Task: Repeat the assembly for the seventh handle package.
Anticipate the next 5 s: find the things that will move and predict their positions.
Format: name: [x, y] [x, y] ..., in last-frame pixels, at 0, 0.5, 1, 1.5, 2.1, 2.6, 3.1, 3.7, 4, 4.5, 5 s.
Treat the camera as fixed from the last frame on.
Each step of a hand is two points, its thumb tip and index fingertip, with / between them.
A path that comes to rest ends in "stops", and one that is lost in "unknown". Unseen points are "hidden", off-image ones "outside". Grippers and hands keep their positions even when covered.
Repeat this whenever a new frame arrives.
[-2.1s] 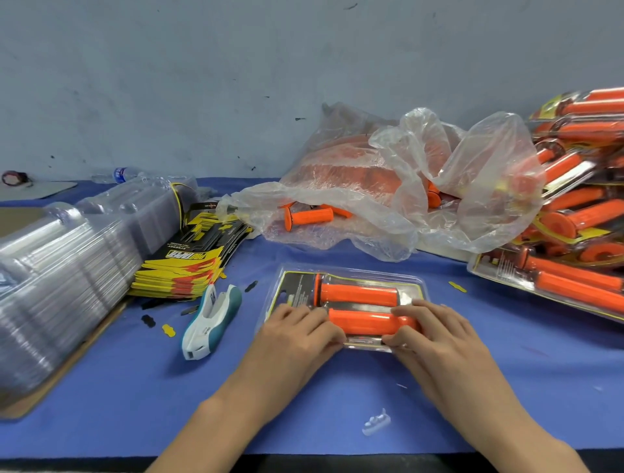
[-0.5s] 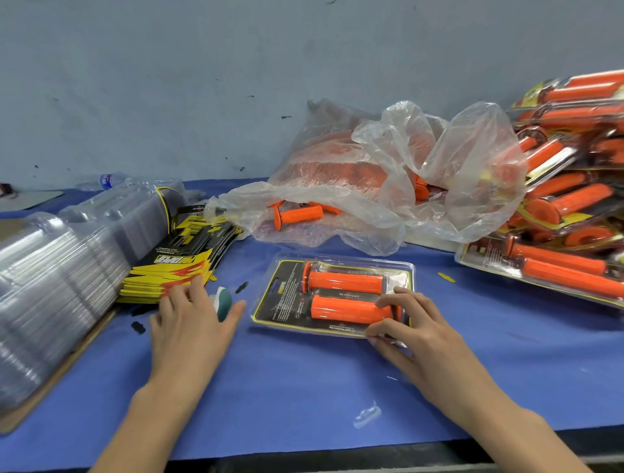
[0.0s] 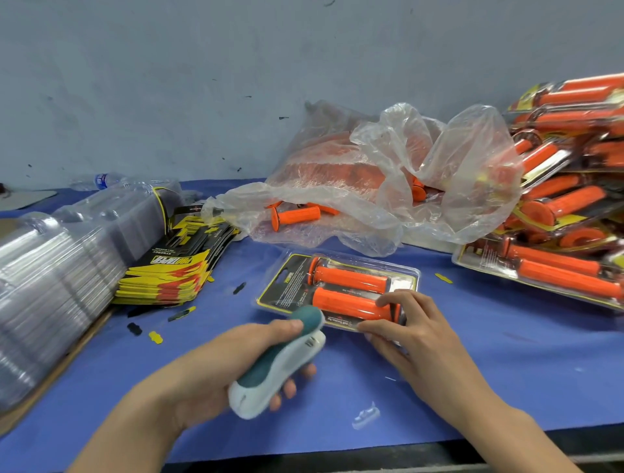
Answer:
blister package with two orange grips: [339, 294] [340, 293] [344, 294] [346, 294] [355, 293] [351, 298] [357, 295] [380, 323] [389, 337] [394, 340] [373, 291]
white and teal stapler: [278, 361] [332, 348] [338, 355] [338, 361] [228, 308] [185, 325] stops
left hand: [311, 328]/[313, 351] [355, 307]/[367, 344] [359, 315]/[367, 349] [358, 313]/[364, 355] [248, 314]/[211, 315] [324, 344]/[329, 322] [297, 344]/[319, 327] [388, 367]/[378, 372] [310, 305]/[325, 287] [301, 317]/[306, 311] [329, 335]/[319, 335]
right hand: [373, 336]/[362, 330] [369, 334]/[362, 331] [370, 339]/[382, 339] [366, 339]/[360, 308] [368, 335]/[365, 327] [376, 340]/[368, 338] [396, 328]/[389, 329] [423, 317]/[429, 271] [417, 325]/[399, 290] [401, 255]/[392, 240] [349, 345]/[343, 339]

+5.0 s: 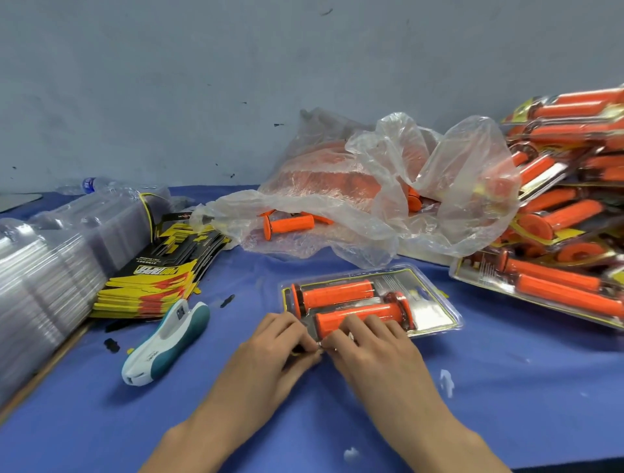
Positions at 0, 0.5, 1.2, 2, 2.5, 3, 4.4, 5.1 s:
blister package with two orange grips: [369, 307] [374, 309] [345, 306] [322, 316] [317, 314] [312, 299] [317, 302] [321, 302]
white and teal stapler: [166, 343] [166, 343] [166, 343] [166, 343] [166, 343] [166, 343] [319, 381] [335, 374]
left hand: [321, 355]/[311, 355] [325, 355]/[302, 357] [282, 349]/[272, 347] [309, 355]/[303, 365] [342, 359]/[353, 362] [350, 347]/[347, 354] [342, 321]/[358, 373] [361, 321]/[364, 370]
right hand: [342, 365]/[336, 359] [362, 361]/[352, 347] [408, 337]/[406, 344] [369, 287]/[370, 287] [375, 289]/[364, 301] [357, 340]/[357, 336] [365, 343]/[355, 338] [352, 311]/[348, 351]

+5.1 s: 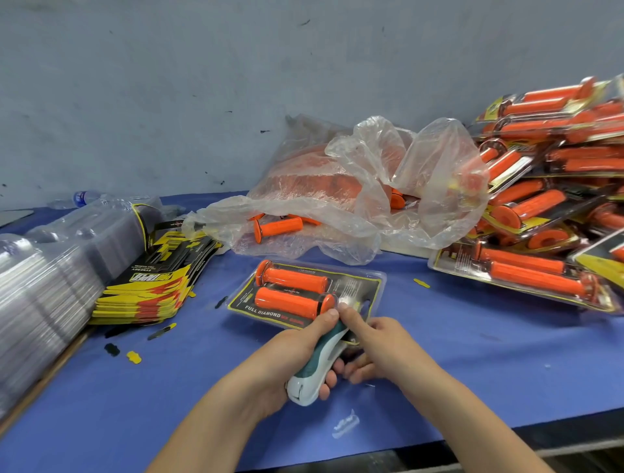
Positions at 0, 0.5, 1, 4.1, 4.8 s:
blister package with two orange grips: [307, 296] [311, 296] [309, 299] [340, 320] [353, 277]
white and teal stapler: [319, 359] [321, 357] [194, 322] [171, 336] [171, 336]
left hand: [343, 310]/[349, 356] [343, 305]/[350, 354] [213, 326]/[174, 332] [295, 267]/[315, 298] [301, 276]/[311, 306]
right hand: [335, 302]/[334, 340] [335, 301]/[329, 336] [342, 329]/[338, 321] [401, 248]/[370, 265] [403, 266]/[378, 281]

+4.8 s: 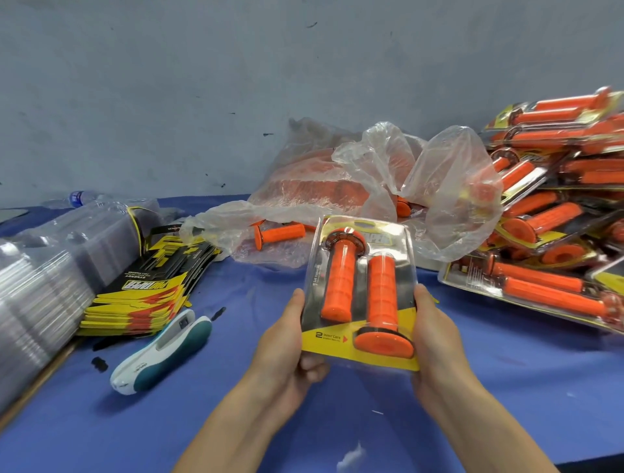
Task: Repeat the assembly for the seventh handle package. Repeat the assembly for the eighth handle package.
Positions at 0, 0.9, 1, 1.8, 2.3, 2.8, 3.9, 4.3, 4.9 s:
blister package with two orange grips: [361, 293] [537, 250] [562, 218] hidden hidden hidden hidden hidden hidden
left hand: [305, 291]/[316, 324] [498, 266]/[495, 267] [525, 233]/[528, 236] [470, 201]/[473, 211] [215, 288]/[212, 303] outside outside outside outside
right hand: [414, 282]/[387, 297] outside/[574, 252] outside/[623, 246] [498, 231]/[473, 235] [276, 298]/[276, 311] [212, 307]/[211, 314] [223, 311]/[218, 313] [194, 311]/[168, 321] outside

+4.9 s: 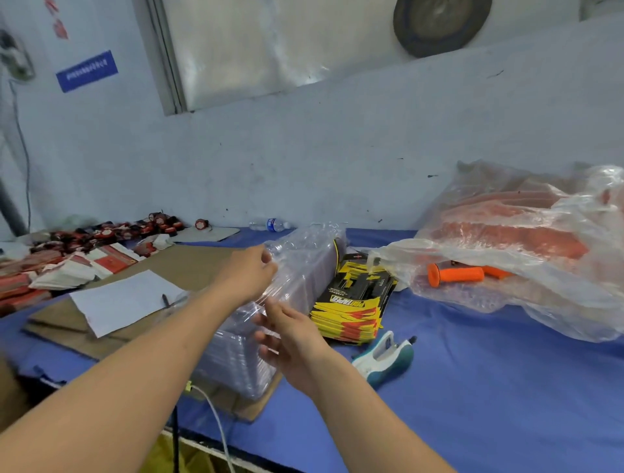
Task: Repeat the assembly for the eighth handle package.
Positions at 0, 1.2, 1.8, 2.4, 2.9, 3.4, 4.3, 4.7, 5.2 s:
clear plastic clamshell: [244, 297] [496, 257] outside outside outside stops
left hand: [273, 260]/[268, 258] [459, 261]/[478, 270] [474, 351]/[489, 364] [462, 325]/[456, 326] [449, 309]/[446, 303] [447, 285]/[444, 295] [439, 277]/[428, 282] [375, 280]/[360, 286] [378, 300]/[363, 308]
right hand: [261, 299]/[252, 307] [580, 273]/[558, 272] outside outside [585, 340]/[567, 319] [575, 321]/[557, 315] [585, 314]/[567, 310] [510, 311]/[494, 309] [481, 309]/[465, 305]

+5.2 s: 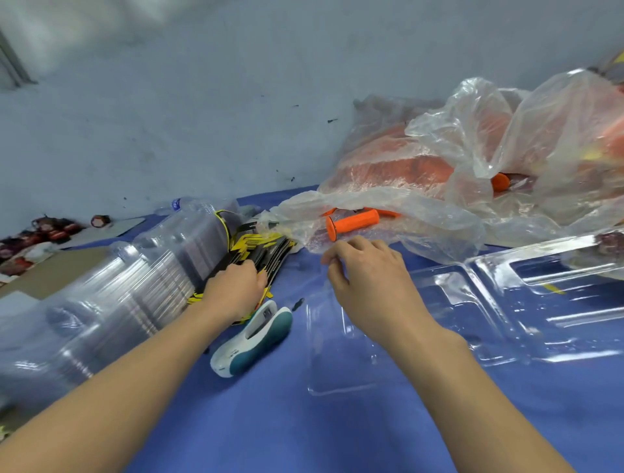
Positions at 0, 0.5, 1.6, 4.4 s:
black and yellow insert card: hidden [227, 283] [332, 193] [203, 209]
left hand: [259, 269]/[247, 280] [248, 271]/[228, 281] [362, 192]/[375, 218] [112, 166]/[148, 191]
right hand: [333, 258]/[324, 257] [314, 265]/[303, 263] [348, 222]/[350, 173] [275, 226]/[259, 219]

